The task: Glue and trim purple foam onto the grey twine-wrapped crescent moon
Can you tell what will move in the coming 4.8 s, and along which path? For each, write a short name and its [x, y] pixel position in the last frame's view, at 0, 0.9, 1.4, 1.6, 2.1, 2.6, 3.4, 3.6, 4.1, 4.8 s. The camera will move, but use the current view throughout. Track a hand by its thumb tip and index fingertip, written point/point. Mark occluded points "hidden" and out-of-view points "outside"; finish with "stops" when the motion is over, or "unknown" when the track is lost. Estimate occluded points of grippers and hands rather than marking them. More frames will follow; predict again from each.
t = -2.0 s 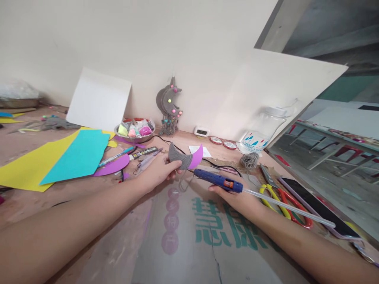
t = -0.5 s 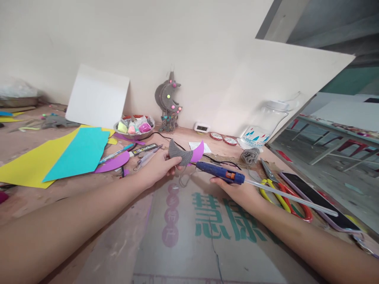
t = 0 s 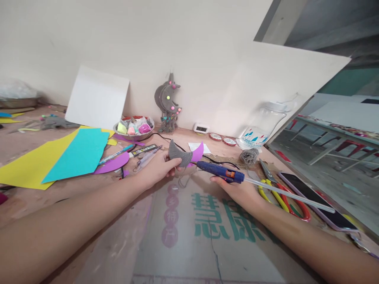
blue hot glue gun: [223, 172] [226, 168] [228, 167] [228, 167] [228, 166] [226, 169] [221, 177] [224, 170] [226, 168] [243, 153]
right hand: [212, 176]/[215, 177] [214, 172]/[217, 173] [216, 169]/[215, 167] [216, 169]/[215, 167] [216, 168]/[217, 169] [214, 173]/[218, 175] [210, 180]/[215, 179] [213, 175]/[217, 175] [216, 172]/[217, 172] [234, 157]/[228, 159]

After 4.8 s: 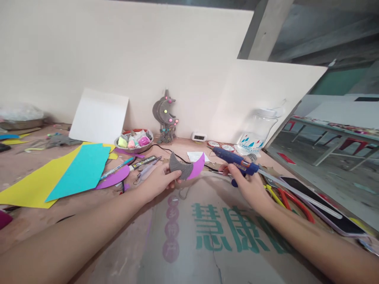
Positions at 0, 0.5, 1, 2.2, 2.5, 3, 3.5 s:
blue hot glue gun: [236, 160] [210, 145] stops
loose strand of grey twine: [183, 193] [183, 193] [183, 193] [205, 175] [207, 170] [206, 172] [205, 175]
left hand: [182, 171]/[180, 174] [182, 170]/[180, 175] [182, 168]/[180, 171] [186, 182]/[182, 172] [187, 183]/[182, 174] [180, 168]/[181, 175] unknown
right hand: [229, 164]/[224, 167] [209, 150]/[211, 152] [210, 157]/[216, 149] [212, 175]/[203, 171] [214, 171]/[207, 168] [210, 174]/[202, 169] [208, 175]/[202, 170]

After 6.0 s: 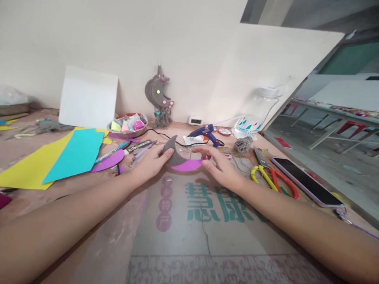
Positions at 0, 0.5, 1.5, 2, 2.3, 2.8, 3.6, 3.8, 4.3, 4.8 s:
twine-wrapped purple foam crescent: [177, 160] [178, 162] [178, 172] [180, 174] [182, 171] [176, 163] [183, 159] [182, 159] [176, 155] [180, 160]
loose strand of grey twine: [191, 153] [199, 157] [192, 171] [193, 167] [203, 156] [203, 154] [194, 180] [190, 177] [215, 144] [211, 146]
left hand: [175, 149]/[177, 155] [174, 149]/[179, 155] [179, 154]/[179, 163] [182, 159]/[180, 168] [179, 157]/[177, 165] [165, 159]/[170, 155] [176, 158]/[177, 161] [176, 154]/[175, 163] [172, 146]/[167, 160] [178, 155]/[171, 166]
right hand: [201, 160]/[195, 153] [207, 158]/[199, 148] [193, 172]/[192, 173] [194, 167]/[194, 170] [213, 147]/[210, 143] [219, 148]/[218, 150] [196, 181]/[199, 186] [193, 184]/[194, 186] [242, 140]/[230, 136] [227, 138]/[222, 138]

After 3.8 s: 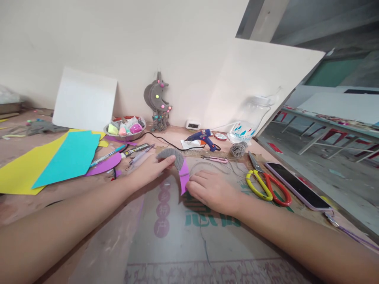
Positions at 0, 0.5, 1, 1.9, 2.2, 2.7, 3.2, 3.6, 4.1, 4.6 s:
twine-wrapped purple foam crescent: [181, 163] [174, 159] [178, 165] [179, 166] [179, 166] [179, 164] [174, 155] stops
loose strand of grey twine: [188, 181] [216, 151] [209, 151] [209, 159] [217, 155] [208, 187] [190, 189] stops
left hand: [175, 158]/[173, 167] [171, 150]/[166, 164] [176, 159]/[169, 170] [177, 162]/[169, 171] [177, 162]/[170, 170] [176, 159]/[168, 170] [170, 150]/[165, 161] stops
right hand: [190, 189]/[191, 190] [239, 146]/[227, 141] [224, 144]/[219, 143] [225, 150]/[225, 153] [251, 133]/[252, 135] [235, 147]/[232, 152] [212, 140]/[213, 139] [191, 155]/[191, 149] [201, 172]/[203, 179] [206, 143]/[208, 139]

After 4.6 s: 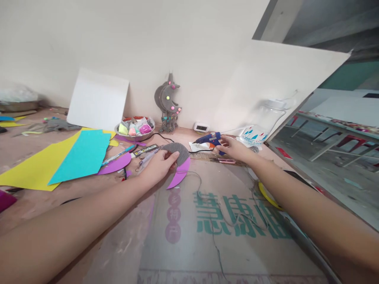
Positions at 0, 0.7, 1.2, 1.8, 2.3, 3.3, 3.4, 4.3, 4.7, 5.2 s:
blue hot glue gun: [212, 138] [227, 137] [219, 166] [211, 174] [210, 176] [210, 176] [210, 176] [212, 173] [213, 171] [214, 170]
right hand: [216, 147]/[217, 143] [217, 146]/[217, 150] [208, 172]/[207, 175] [201, 180]/[206, 180] [200, 182]/[207, 183] [200, 182]/[210, 183] [200, 181]/[210, 182] [202, 179]/[208, 179] [203, 177]/[209, 178] [204, 175]/[211, 177]

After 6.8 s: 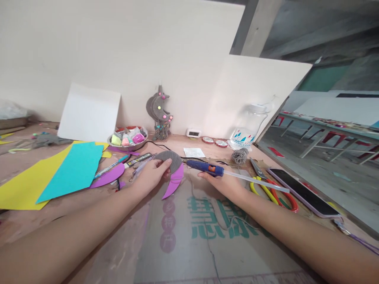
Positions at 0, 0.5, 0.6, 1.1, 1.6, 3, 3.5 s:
blue hot glue gun: [207, 168] [217, 154] [214, 162] [207, 172] [206, 173] [208, 168] [221, 148]
right hand: [200, 173]/[204, 172] [211, 158]/[212, 168] [207, 166]/[209, 174] [199, 177]/[206, 179] [198, 178]/[202, 178] [200, 173]/[202, 171] [216, 151]/[211, 161]

